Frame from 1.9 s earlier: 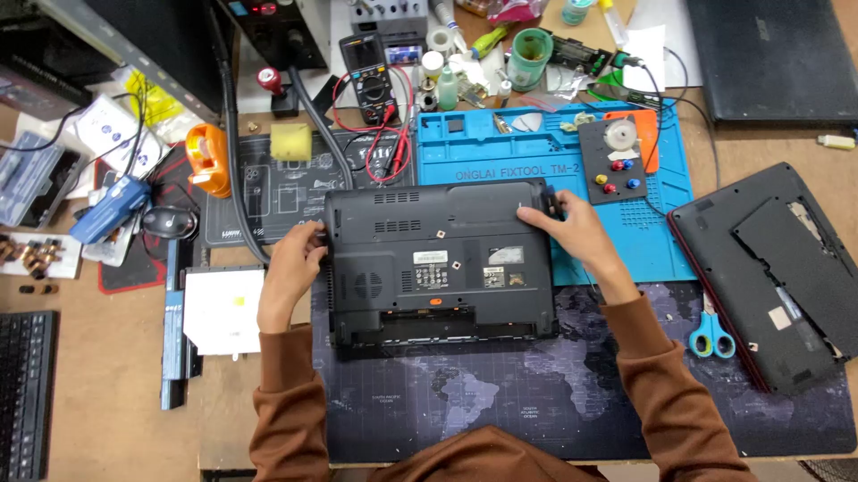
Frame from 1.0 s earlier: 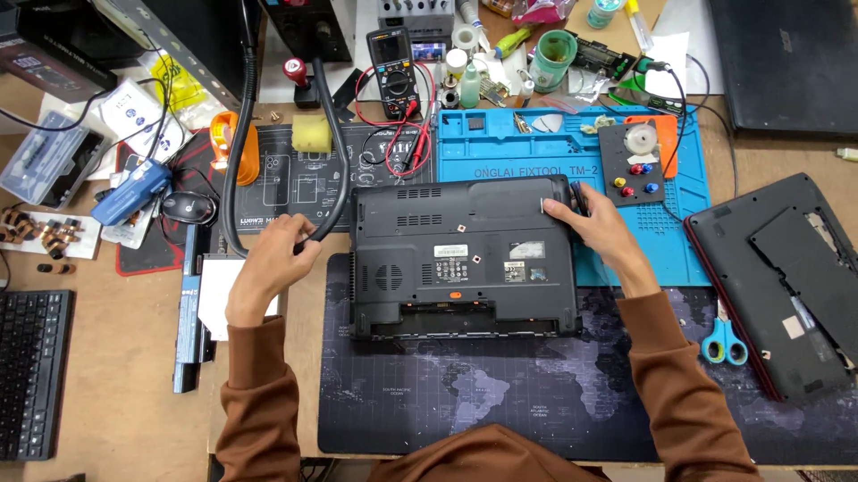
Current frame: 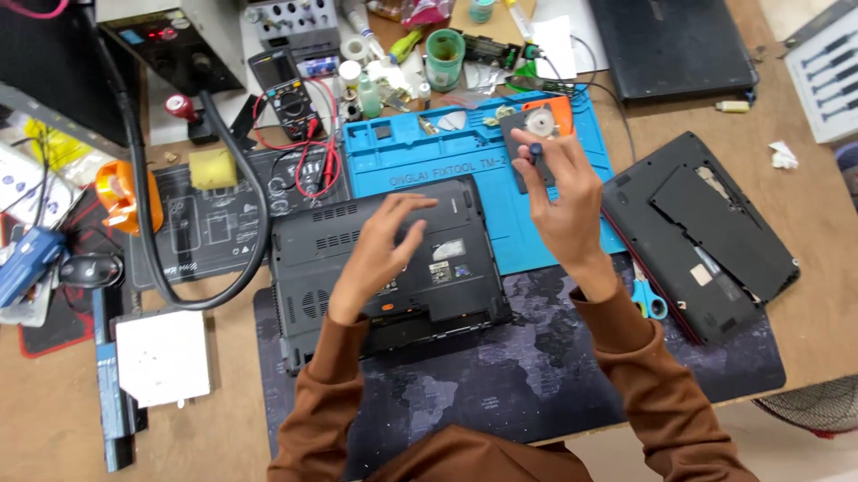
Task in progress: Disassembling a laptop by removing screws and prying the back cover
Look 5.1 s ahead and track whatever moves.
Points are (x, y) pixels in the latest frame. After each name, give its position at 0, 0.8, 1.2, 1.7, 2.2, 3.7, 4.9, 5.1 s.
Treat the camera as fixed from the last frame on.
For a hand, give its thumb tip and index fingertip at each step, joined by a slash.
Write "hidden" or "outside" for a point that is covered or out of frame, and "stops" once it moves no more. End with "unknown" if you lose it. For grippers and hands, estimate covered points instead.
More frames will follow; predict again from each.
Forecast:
black precision screwdriver with blue cap: (532, 159) (496, 184) (487, 187) (492, 183) (497, 178) (494, 173) stops
left hand: (422, 224)/(438, 203) (488, 200)/(500, 178) (485, 207)/(505, 208) (505, 203)/(513, 203) (510, 188)/(503, 185) (500, 184)/(507, 180) (497, 190)/(505, 178) (490, 184)/(485, 184)
right hand: (521, 155)/(514, 128) (495, 188)/(516, 171) (483, 191)/(499, 165) (485, 175)/(501, 171) (505, 168)/(507, 164) (503, 167)/(508, 156) (499, 157)/(510, 151) (480, 180)/(501, 157)

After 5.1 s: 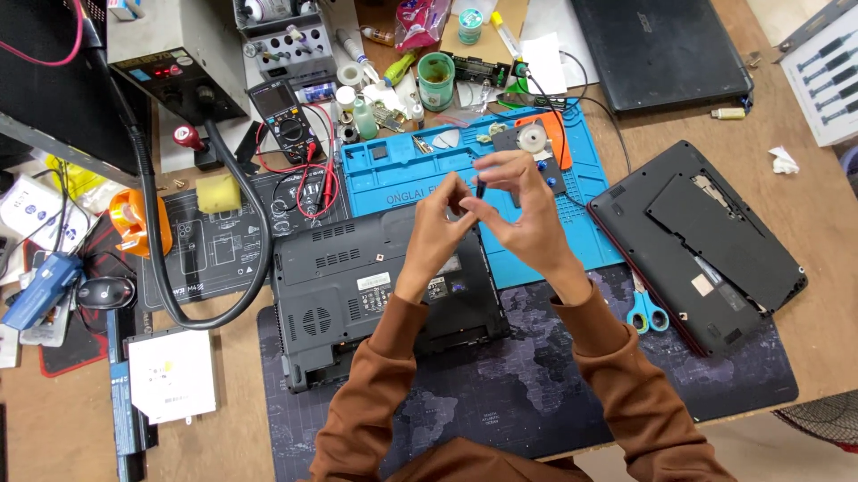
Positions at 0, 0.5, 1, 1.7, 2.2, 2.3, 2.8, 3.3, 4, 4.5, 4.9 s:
black precision screwdriver with blue cap: (477, 193) (428, 186) (380, 202) (295, 226) stops
left hand: (480, 201)/(475, 200) (447, 195)/(443, 190) (389, 200)/(384, 195) (304, 224)/(298, 220) stops
right hand: (466, 198)/(484, 177) (502, 181)/(500, 154) (458, 220)/(450, 214) (375, 165)/(372, 162) (360, 145)/(349, 147) (372, 154)/(363, 161) (375, 156)/(360, 166) (380, 157)/(362, 167) (375, 156)/(357, 162) stops

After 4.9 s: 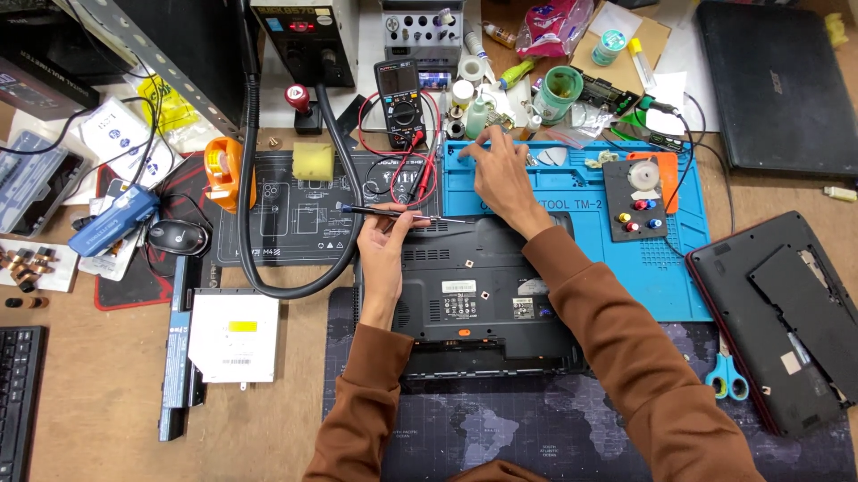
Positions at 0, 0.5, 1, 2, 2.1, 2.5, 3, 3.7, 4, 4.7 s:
black precision screwdriver with blue cap: (401, 214) (400, 214) (400, 214) (414, 229) (415, 230) (449, 244) (504, 288) (443, 241) (419, 238) (371, 231)
left hand: (409, 214)/(402, 208) (408, 214)/(402, 208) (407, 214)/(401, 208) (420, 228)/(419, 219) (420, 228)/(419, 218) (467, 258)/(473, 245) (504, 297)/(529, 295) (437, 256)/(443, 250) (417, 254)/(426, 250) (375, 245)/(384, 241)

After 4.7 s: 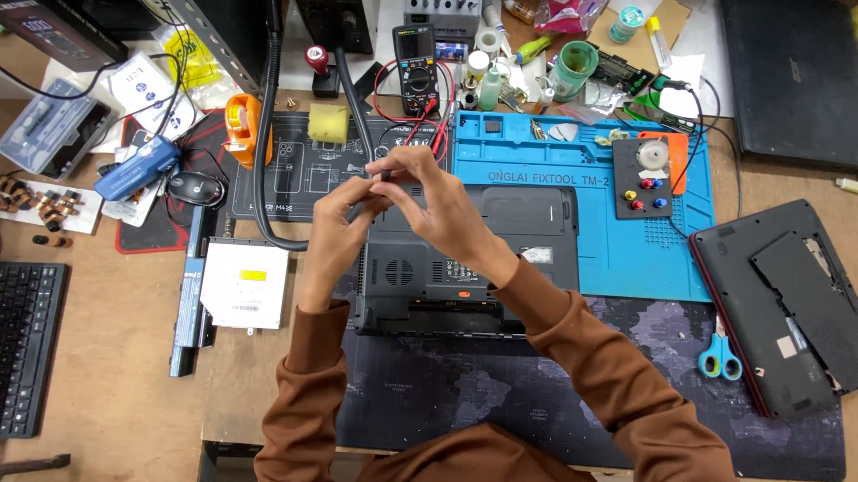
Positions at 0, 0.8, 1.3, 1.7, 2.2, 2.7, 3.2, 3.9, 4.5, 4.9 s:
black precision screwdriver with blue cap: (383, 181) (360, 188) (392, 150) (387, 145) (355, 159) (357, 178) (360, 192) (359, 189) (351, 193) (412, 192)
black hot air station hose: (303, 246) (303, 246) (281, 248) (296, 248) (305, 249) stops
left hand: (387, 198)/(394, 194) (367, 206)/(377, 198) (333, 223)/(340, 203) (346, 219)/(354, 206) (362, 203)/(370, 190) (355, 207)/(367, 195) (356, 209)/(366, 199) (359, 211)/(365, 201) (360, 211)/(367, 201) (363, 211)/(372, 195)
right hand: (376, 188)/(383, 165) (345, 191)/(344, 174) (387, 145)/(397, 126) (382, 140)/(396, 121) (340, 152)/(351, 133) (357, 187)/(344, 149) (355, 201)/(352, 174) (350, 191)/(346, 169) (345, 202)/(335, 181) (412, 193)/(433, 161)

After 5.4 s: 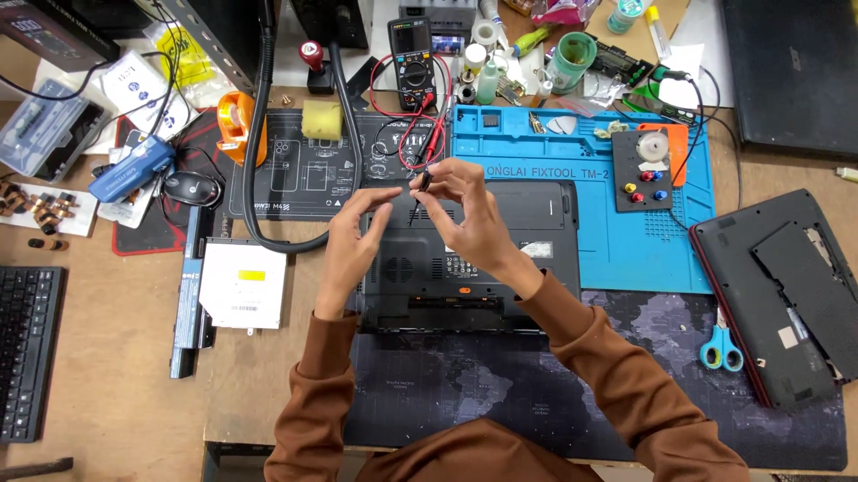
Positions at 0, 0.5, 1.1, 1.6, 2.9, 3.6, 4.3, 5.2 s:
black precision screwdriver with blue cap: (421, 193) (399, 200) (389, 196) (382, 187) (397, 195) (398, 189) (370, 188) (393, 185)
left hand: (388, 204)/(404, 190) (406, 220)/(414, 214) (405, 210)/(414, 217) (401, 200)/(403, 200) (425, 211)/(420, 183) (399, 196)/(398, 199) (391, 191)/(393, 187) (397, 184)/(397, 178)
right hand: (421, 196)/(433, 167) (401, 208)/(401, 181) (386, 204)/(382, 179) (380, 191)/(374, 176) (394, 190)/(393, 178) (388, 204)/(394, 172) (465, 184)/(458, 160) (481, 201)/(477, 194)

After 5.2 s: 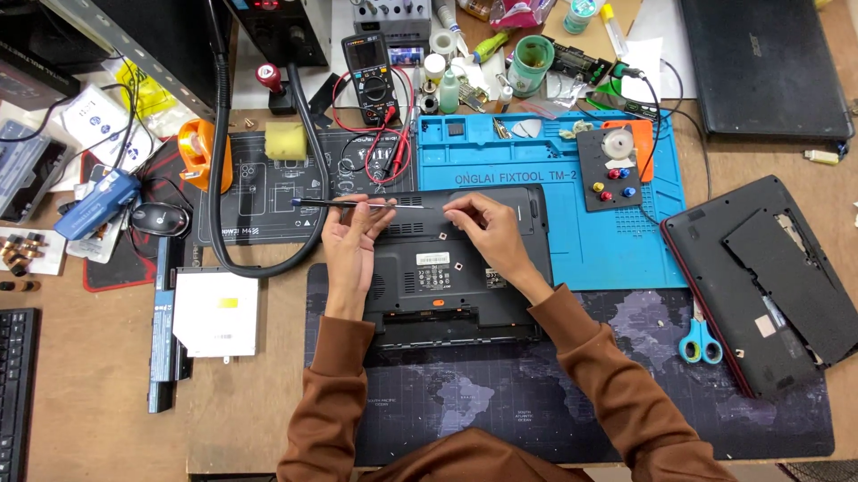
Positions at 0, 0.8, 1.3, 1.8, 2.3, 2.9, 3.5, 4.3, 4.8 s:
black laptop with white labels and orange sticker: (440, 268) (440, 268) (440, 268) (440, 268) (440, 268) (439, 266) (441, 268) (491, 254) (524, 263)
black precision screwdriver with blue cap: (358, 204) (359, 208) (360, 207) (361, 208) (353, 218) (336, 267) (326, 246) (416, 180) (496, 142)
left hand: (361, 202)/(362, 196) (364, 207)/(364, 201) (366, 205)/(367, 200) (367, 206)/(368, 200) (359, 217)/(366, 211) (340, 263)/(352, 267) (322, 234)/(333, 240) (415, 149)/(421, 158) (509, 139)/(499, 158)
right hand: (447, 214)/(443, 207) (450, 154)/(446, 145) (429, 131)/(425, 114) (443, 132)/(429, 119) (476, 212)/(472, 202) (518, 256)/(522, 232) (527, 251)/(557, 218) (571, 307)/(639, 270) (612, 327)/(640, 329)

